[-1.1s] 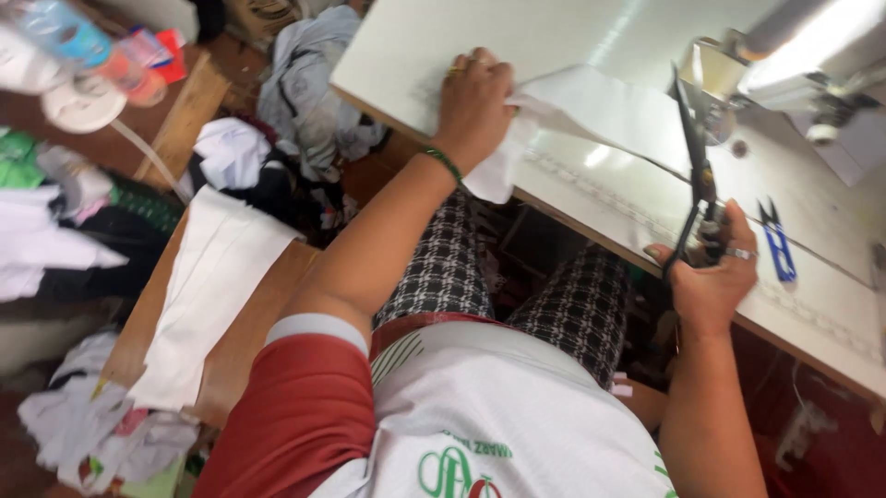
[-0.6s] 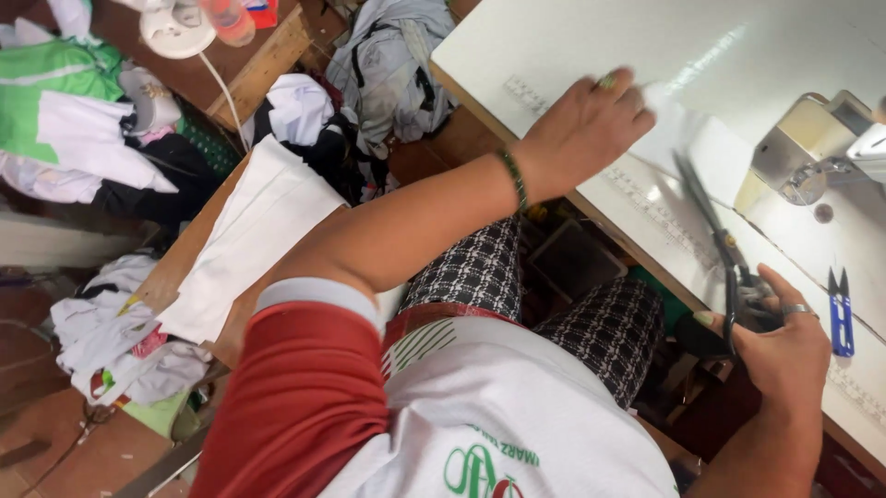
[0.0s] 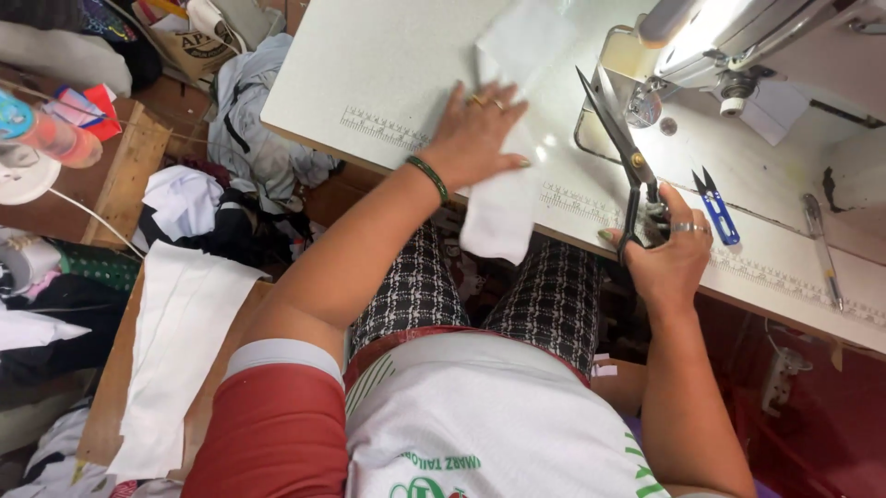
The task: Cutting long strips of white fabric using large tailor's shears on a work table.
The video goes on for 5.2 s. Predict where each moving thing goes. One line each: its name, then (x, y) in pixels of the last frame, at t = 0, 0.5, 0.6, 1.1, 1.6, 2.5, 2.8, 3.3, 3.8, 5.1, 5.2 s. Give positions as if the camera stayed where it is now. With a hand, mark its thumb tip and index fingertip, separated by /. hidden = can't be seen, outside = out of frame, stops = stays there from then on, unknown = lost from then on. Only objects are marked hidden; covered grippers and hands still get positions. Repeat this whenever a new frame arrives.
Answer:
large black tailor's shears: (635, 163) (630, 162) (630, 164) (631, 161) (626, 161) (583, 257) (587, 258) (579, 248) stops
long white fabric strip: (509, 125) (492, 106) (472, 101) (467, 102) (478, 98) (480, 114) (480, 116) (489, 120) (499, 129) (507, 135) (505, 138)
left hand: (536, 163)/(530, 108) (469, 153)/(470, 107) (444, 163)/(444, 119) (513, 96)/(493, 43) (510, 146)/(498, 87) (526, 205)/(481, 109) (526, 206)/(480, 109) (534, 221)/(496, 124) (542, 241)/(507, 142) (543, 206)/(514, 128) (543, 207)/(515, 128)
right hand: (608, 233)/(659, 187) (597, 232)/(658, 186) (597, 230)/(658, 185) (603, 229)/(658, 188) (603, 232)/(652, 186) (582, 328)/(596, 283) (591, 325)/(599, 295) (574, 317)/(593, 275) (573, 311)/(584, 278) (564, 307)/(588, 271) (568, 310)/(595, 273)

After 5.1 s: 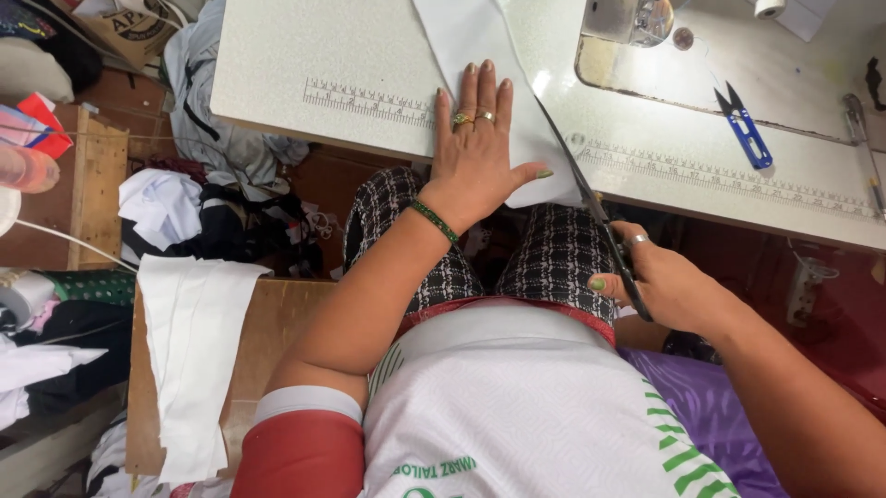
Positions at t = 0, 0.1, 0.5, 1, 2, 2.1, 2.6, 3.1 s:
long white fabric strip: (498, 90) (497, 93) (505, 103) (501, 107) (508, 122) (508, 124) (519, 131) (524, 138)
left hand: (551, 167)/(506, 79) (550, 168)/(507, 79) (555, 193)/(514, 99) (566, 220)/(523, 121) (551, 175)/(495, 80) (551, 179)/(496, 82) (559, 214)/(513, 113) (563, 245)/(530, 147)
right hand: (590, 281)/(609, 231) (594, 283)/(617, 232) (591, 281)/(605, 236) (585, 282)/(603, 243) (591, 284)/(601, 259) (596, 289)/(602, 266) (592, 287)/(601, 264) (584, 281)/(598, 256)

